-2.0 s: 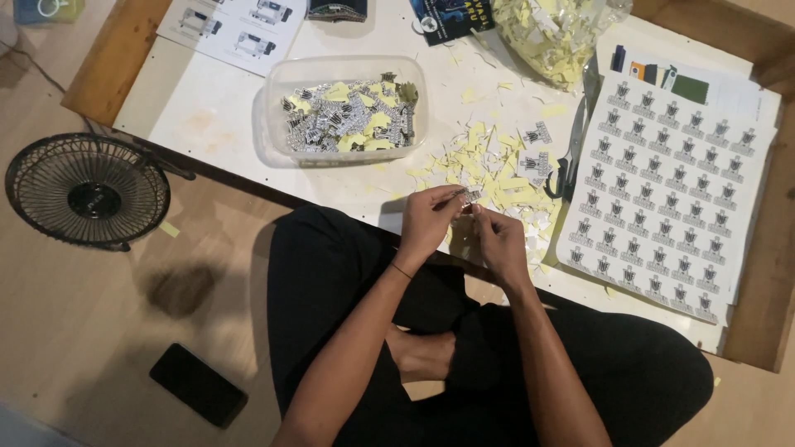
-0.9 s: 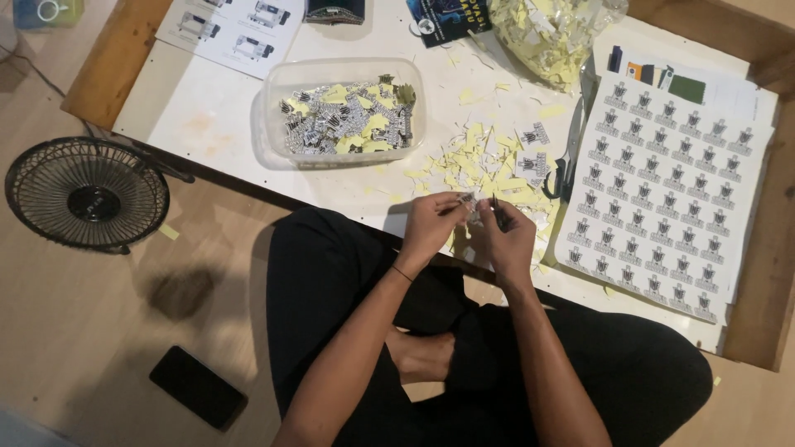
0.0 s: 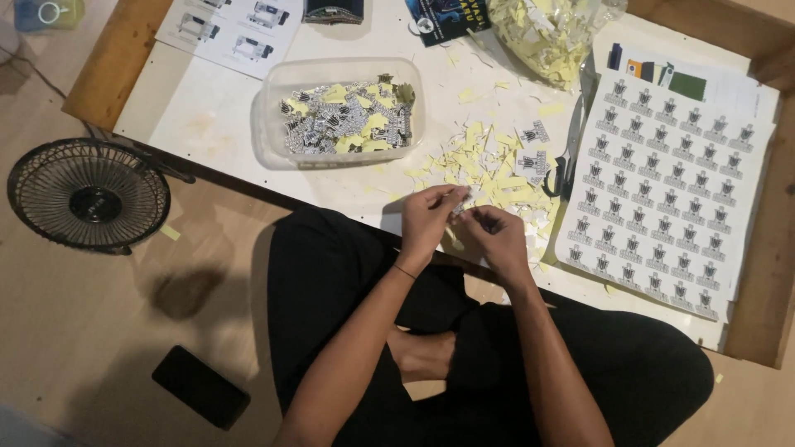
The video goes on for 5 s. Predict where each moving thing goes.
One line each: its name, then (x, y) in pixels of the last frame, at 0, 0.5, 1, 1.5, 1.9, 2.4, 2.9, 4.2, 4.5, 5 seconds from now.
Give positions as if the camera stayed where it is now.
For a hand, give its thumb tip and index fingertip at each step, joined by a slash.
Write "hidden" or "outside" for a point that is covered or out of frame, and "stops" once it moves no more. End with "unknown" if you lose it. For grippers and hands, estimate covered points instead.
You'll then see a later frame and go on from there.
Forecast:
small black thread snips: (479, 219) (477, 204) (471, 205) (468, 206) (468, 210) (467, 211) (468, 209) (466, 210) (503, 204) (479, 204)
contour-cut black-and-white logo sticker: (462, 202) (469, 183) (468, 183) (468, 183) (470, 189) (469, 189) (470, 188) (470, 188) (477, 199) (455, 185)
right hand: (459, 218)/(462, 219) (481, 202)/(468, 216) (474, 203)/(466, 236) (471, 207)/(460, 231) (474, 209)/(470, 239) (468, 204)/(469, 241) (470, 204)/(467, 240) (472, 209)/(460, 221) (491, 200)/(487, 214) (484, 194)/(473, 220)

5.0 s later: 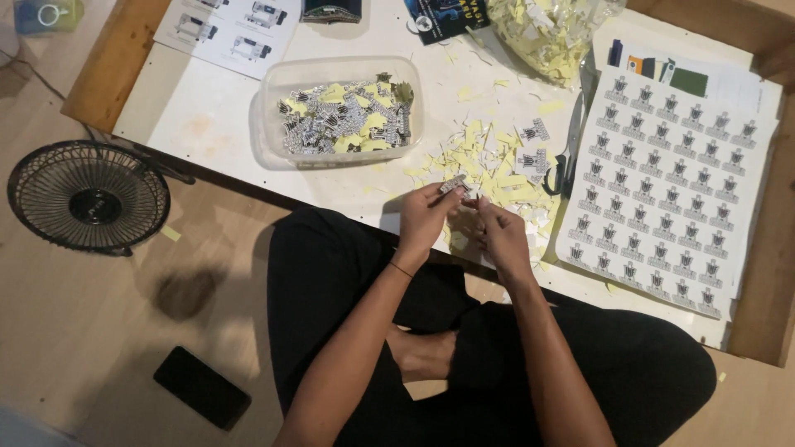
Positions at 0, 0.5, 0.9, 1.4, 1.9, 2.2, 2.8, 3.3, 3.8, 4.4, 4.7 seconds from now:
small black thread snips: (477, 202) (468, 204) (470, 202) (469, 203) (465, 208) (464, 209) (462, 212) (461, 213) (495, 205) (505, 209) (513, 205)
contour-cut black-and-white logo sticker: (453, 184) (452, 184) (451, 184) (451, 184) (459, 189) (460, 191) (460, 194) (461, 189) (469, 195) (480, 199) (485, 191)
left hand: (462, 191)/(456, 189) (457, 189)/(454, 184) (458, 188)/(455, 184) (457, 190)/(455, 185) (455, 192)/(456, 186) (457, 193)/(457, 185) (455, 195)/(461, 189) (457, 192)/(459, 187) (468, 192)/(467, 199) (474, 188)/(476, 195) (475, 182)/(473, 188)
right hand: (482, 193)/(472, 219) (469, 199)/(473, 239) (471, 197)/(472, 239) (472, 202)/(471, 240) (467, 205)/(472, 241) (467, 205)/(474, 241) (463, 207)/(467, 244) (468, 216)/(459, 224) (482, 203)/(480, 204) (493, 207)/(490, 212) (500, 204)/(501, 201)

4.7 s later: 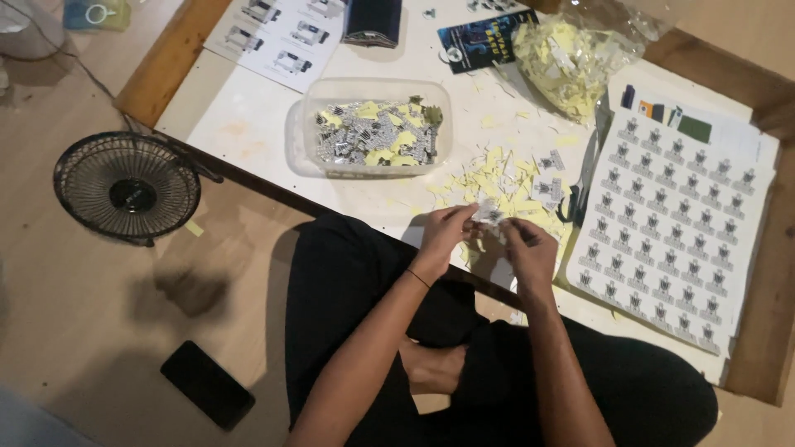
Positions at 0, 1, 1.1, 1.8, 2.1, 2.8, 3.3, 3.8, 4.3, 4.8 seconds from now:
small black thread snips: (515, 227) (549, 199) (554, 201) (553, 216) (519, 243) (517, 237) (499, 226) (486, 231) stops
square black-and-white logo sticker: (547, 190) hidden hidden (531, 208) (505, 231) (487, 222) (486, 218) (475, 208) (477, 215) (480, 219)
left hand: (481, 207)/(479, 214) (480, 214)/(487, 215) (481, 218)/(486, 217) (504, 236)/(503, 224) (491, 226)/(492, 222) (485, 228)/(485, 212) (479, 225)/(478, 213) (479, 222)/(473, 199) (477, 227)/(477, 204) (483, 231)/(482, 207)
right hand: (504, 226)/(504, 224) (536, 196)/(537, 190) (538, 201)/(550, 191) (529, 217)/(538, 216) (490, 243)/(500, 249) (492, 233)/(496, 237) (506, 230)/(491, 231) (494, 238)/(480, 228) (494, 235)/(475, 255) (496, 234)/(478, 247)

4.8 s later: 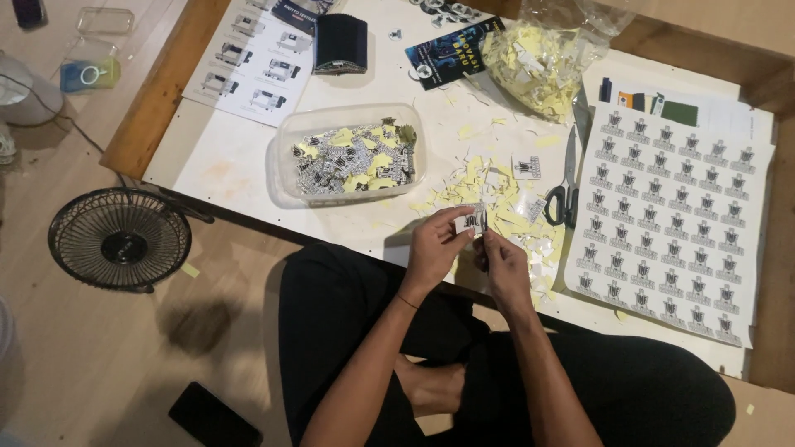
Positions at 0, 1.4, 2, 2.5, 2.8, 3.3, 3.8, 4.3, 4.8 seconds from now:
small black thread snips: (483, 227) (472, 225) (470, 227) (470, 226) (470, 227) (473, 226) (512, 228) (476, 221) (473, 224)
square black-and-white logo sticker: (470, 220) (454, 228) (456, 229) (458, 229) (458, 230) (459, 229) (483, 242) (454, 205) (457, 208)
left hand: (474, 232)/(473, 207) (460, 221)/(457, 209) (463, 224)/(459, 212) (463, 223)/(460, 213) (463, 225)/(460, 213) (464, 224)/(459, 212) (483, 251)/(479, 227) (453, 217)/(446, 213) (457, 217)/(451, 214)
right hand: (490, 233)/(472, 248) (479, 238)/(463, 227) (476, 236)/(458, 229) (476, 236)/(459, 229) (477, 237)/(461, 228) (478, 233)/(458, 242) (493, 228)/(495, 230) (488, 234)/(467, 231) (484, 235)/(463, 236)

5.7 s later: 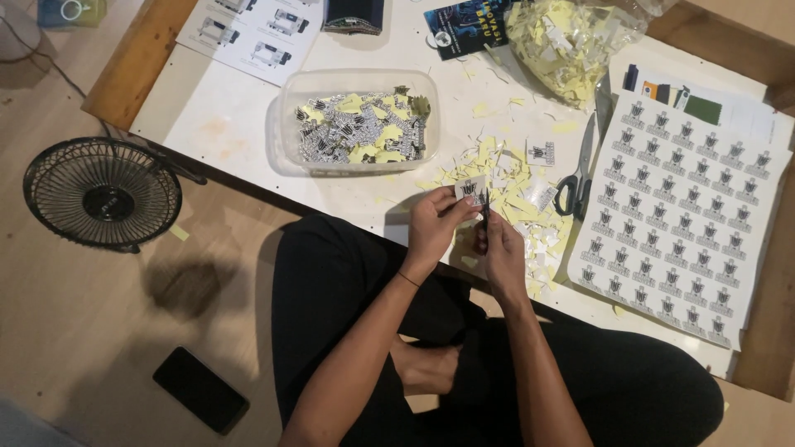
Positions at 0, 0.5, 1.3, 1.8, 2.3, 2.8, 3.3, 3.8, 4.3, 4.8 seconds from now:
small black thread snips: (486, 207) (486, 208) (485, 209) (485, 209) (485, 208) (490, 204) (493, 202) (510, 198) (493, 209) (486, 216)
square black-and-white logo sticker: (471, 190) (470, 190) (469, 190) (470, 191) (470, 191) (475, 197) (480, 203) (483, 212) (467, 205) (470, 191)
left hand: (470, 198)/(466, 198) (469, 198)/(465, 203) (469, 198)/(464, 201) (470, 198)/(466, 197) (469, 199)/(467, 198) (474, 207)/(469, 198) (479, 212)/(473, 205) (475, 219)/(477, 208) (465, 199)/(470, 182) (473, 199)/(460, 183)
right hand: (497, 217)/(473, 219) (497, 218)/(474, 228) (497, 217)/(475, 216) (496, 215)/(473, 218) (497, 215)/(475, 232) (501, 213)/(481, 232) (502, 211)/(484, 236) (513, 207)/(492, 213) (480, 217)/(478, 221) (473, 218)/(471, 226)

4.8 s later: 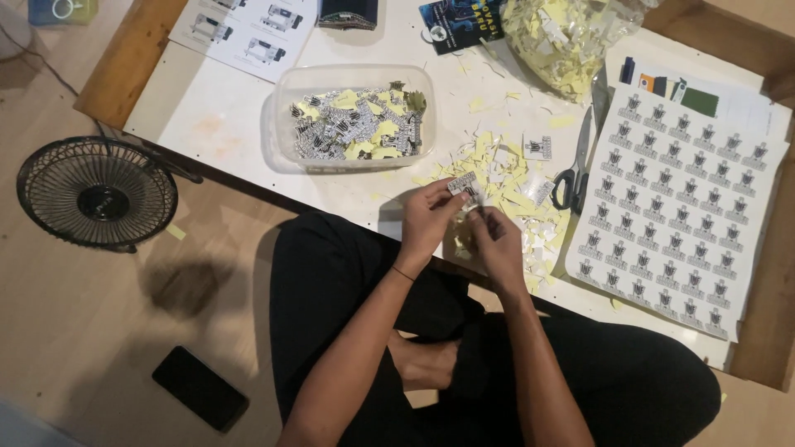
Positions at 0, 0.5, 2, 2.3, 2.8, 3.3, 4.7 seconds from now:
small black thread snips: (482, 214) (511, 208) (472, 209) stops
square black-and-white logo sticker: (466, 189) (478, 218) (467, 183) stops
left hand: (469, 196)/(456, 181) (482, 226)/(475, 216) (462, 195)/(454, 189) (463, 195)/(454, 189) (463, 201)/(455, 191) stops
right hand: (470, 216)/(467, 224) (494, 207)/(492, 209) (480, 211)/(472, 240) (479, 210)/(471, 242) (478, 212)/(469, 245) (479, 217)/(465, 233) (482, 212)/(473, 242)

